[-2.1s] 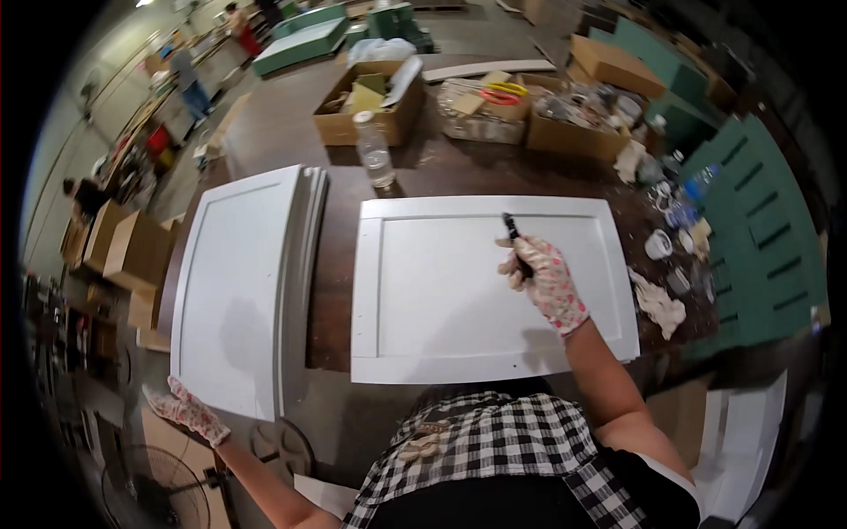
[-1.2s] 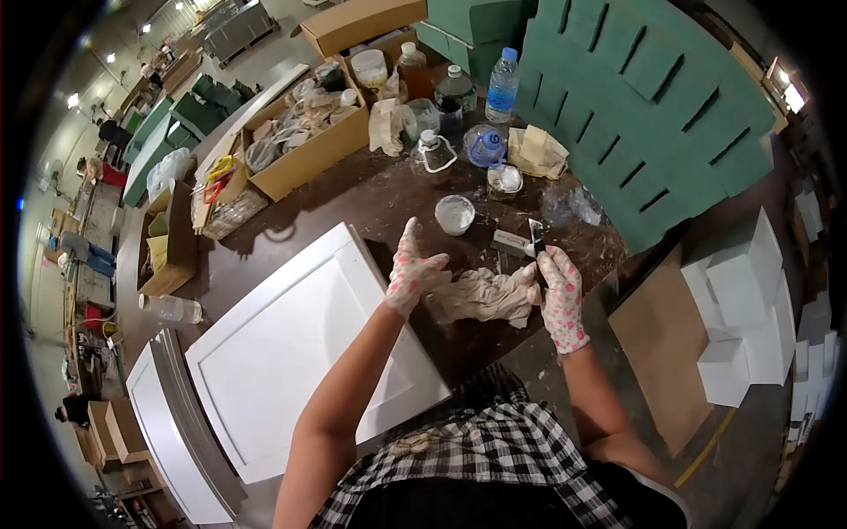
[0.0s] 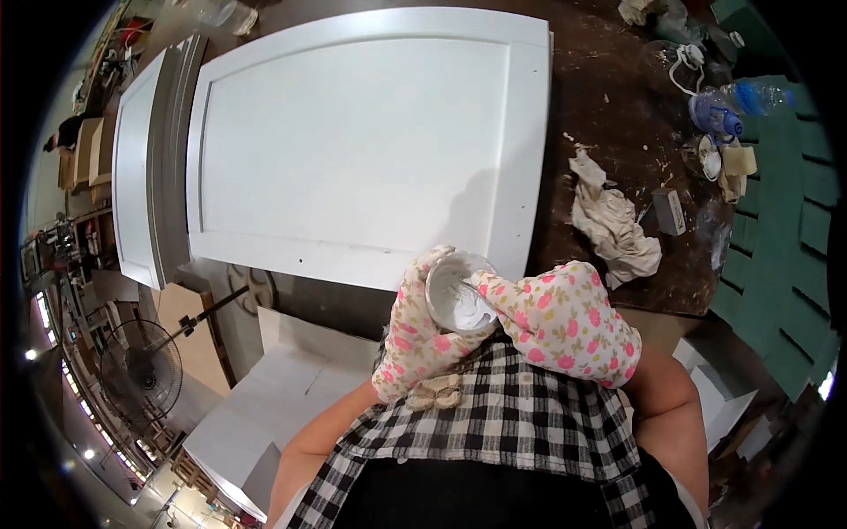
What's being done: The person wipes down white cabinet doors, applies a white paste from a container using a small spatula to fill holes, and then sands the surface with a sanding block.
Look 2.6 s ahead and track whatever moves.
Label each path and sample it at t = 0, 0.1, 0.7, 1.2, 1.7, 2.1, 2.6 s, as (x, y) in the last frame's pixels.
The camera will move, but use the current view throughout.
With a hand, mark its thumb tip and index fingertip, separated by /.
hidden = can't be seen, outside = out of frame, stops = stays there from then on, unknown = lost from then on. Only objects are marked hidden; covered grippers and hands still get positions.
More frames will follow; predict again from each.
small black-handled spatula: (471, 283) (458, 288) (453, 297) (443, 301) (433, 306) (420, 317) (440, 309)
small clear cup of white paste: (462, 294) (449, 296) (440, 307) (420, 312) (416, 314) (416, 311) (429, 309)
left hand: (491, 325)/(455, 256) (483, 327)/(448, 260) (479, 317)/(464, 284) (467, 328)/(454, 303) (460, 330)/(447, 304) (447, 338)/(437, 312) (473, 313)/(463, 284)
right hand: (518, 315)/(488, 285) (500, 319)/(473, 287) (486, 327)/(469, 305) (462, 331)/(444, 304) (473, 329)/(452, 311) (452, 330)/(432, 317) (478, 323)/(467, 310)

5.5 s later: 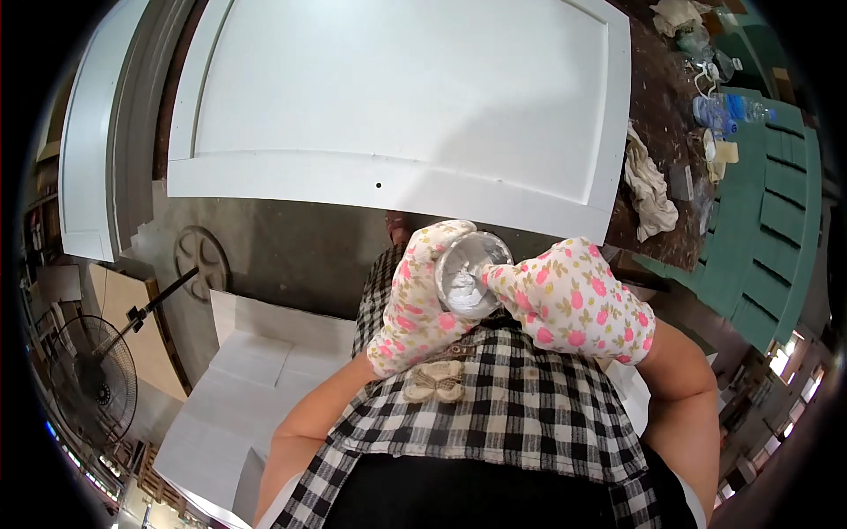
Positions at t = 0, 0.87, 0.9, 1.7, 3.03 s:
small black-handled spatula: (476, 274) (467, 269) (467, 265) (480, 298) (483, 255)
right hand: (515, 308)/(511, 292) (518, 291)/(485, 272) (521, 290)/(491, 272) (500, 306)/(480, 297) (527, 288)/(498, 263)

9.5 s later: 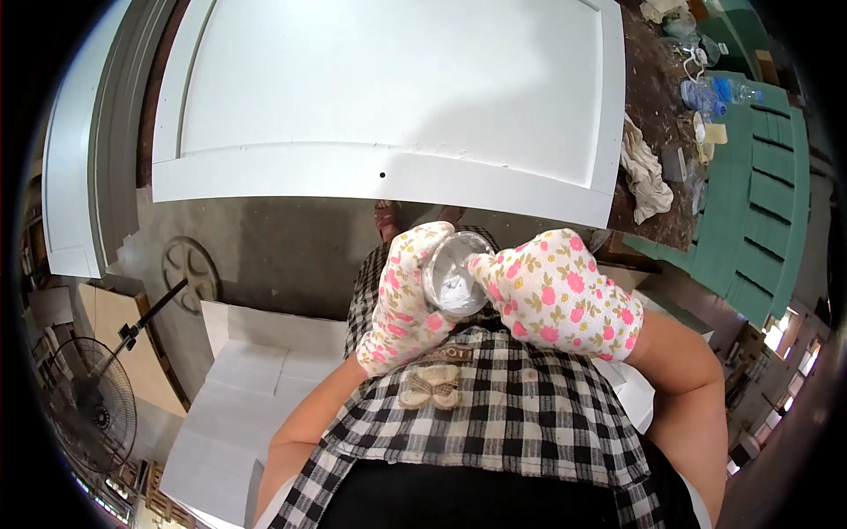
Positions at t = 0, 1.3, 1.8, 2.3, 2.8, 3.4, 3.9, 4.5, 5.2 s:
small clear cup of white paste: (458, 274) (429, 273) (435, 285) (425, 274) (430, 283) (430, 286) (441, 297) (440, 291) (444, 283)
left hand: (468, 300)/(446, 234) (454, 314)/(416, 243) (455, 316)/(423, 244) (453, 317)/(425, 245) (450, 320)/(425, 247) (441, 324)/(420, 253) (435, 330)/(421, 259) (456, 333)/(444, 243) (462, 331)/(442, 239)
right hand: (503, 299)/(494, 285) (473, 292)/(446, 271) (478, 289)/(446, 270) (474, 310)/(441, 292) (479, 306)/(444, 291) (484, 324)/(443, 313) (504, 309)/(463, 297) (496, 298)/(449, 287) (485, 276)/(463, 267)

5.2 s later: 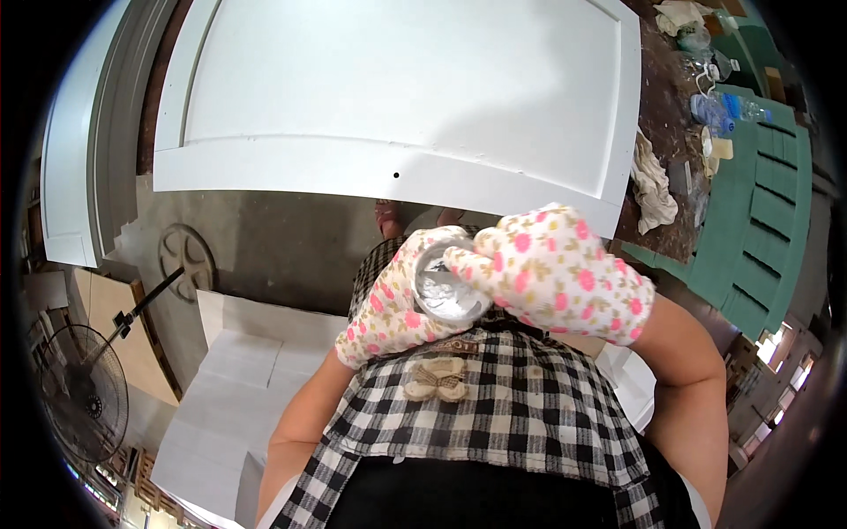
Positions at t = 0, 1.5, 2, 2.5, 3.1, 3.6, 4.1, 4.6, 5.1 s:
small black-handled spatula: (442, 268) hidden (466, 262) (470, 263) (474, 265) (453, 250) (458, 250) (478, 250) (584, 227)
small clear cup of white paste: (451, 282) hidden hidden hidden (460, 262) (444, 253) (453, 255) (469, 241) (523, 212)
right hand: (494, 276)/(473, 266) (494, 265)/(461, 243) (502, 261)/(481, 248) (504, 255)/(479, 250) (491, 272)/(484, 262) (491, 272)/(462, 257) (521, 263)/(485, 249) (513, 274)/(487, 260) (603, 245)/(592, 225)

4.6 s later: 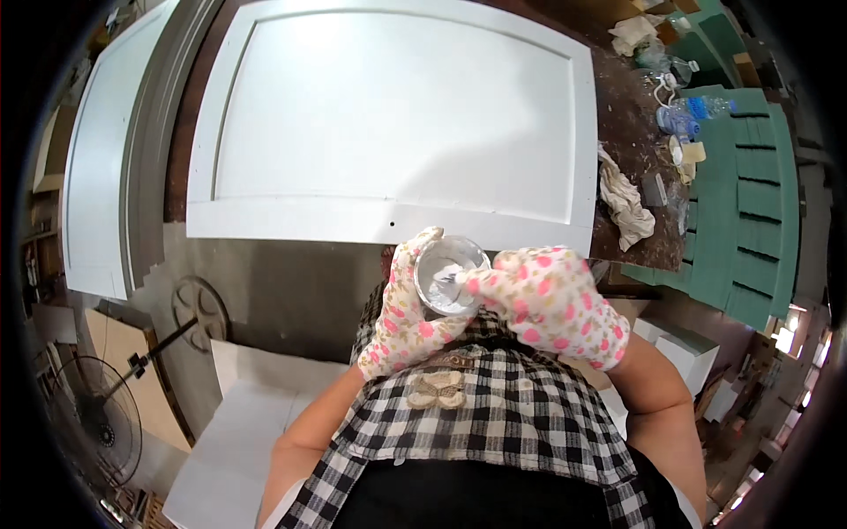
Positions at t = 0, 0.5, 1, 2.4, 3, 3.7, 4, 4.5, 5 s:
small black-handled spatula: (454, 279) (543, 248) (548, 234) (577, 179) (553, 185) stops
small clear cup of white paste: (451, 275) (493, 245) (514, 226) (573, 147) stops
cut-off blue bottle top with handle: (676, 122) (676, 122) (676, 122) (676, 122) (676, 122) (691, 73) (682, 77) (665, 39) (645, 49)
left hand: (467, 307)/(432, 238) (498, 277)/(483, 205) (524, 260)/(506, 187) (568, 200)/(581, 206) (552, 212)/(563, 225) (554, 213)/(562, 227) (544, 211)/(549, 229) (553, 210)/(563, 229) (554, 215)/(559, 232)
right hand: (487, 296)/(462, 285) (562, 261)/(551, 245) (562, 262)/(561, 226) (593, 210)/(619, 164) (672, 113)/(687, 94) (702, 72)/(707, 63) (693, 70)/(699, 61) (677, 34)/(683, 26) (647, 51)/(654, 38)

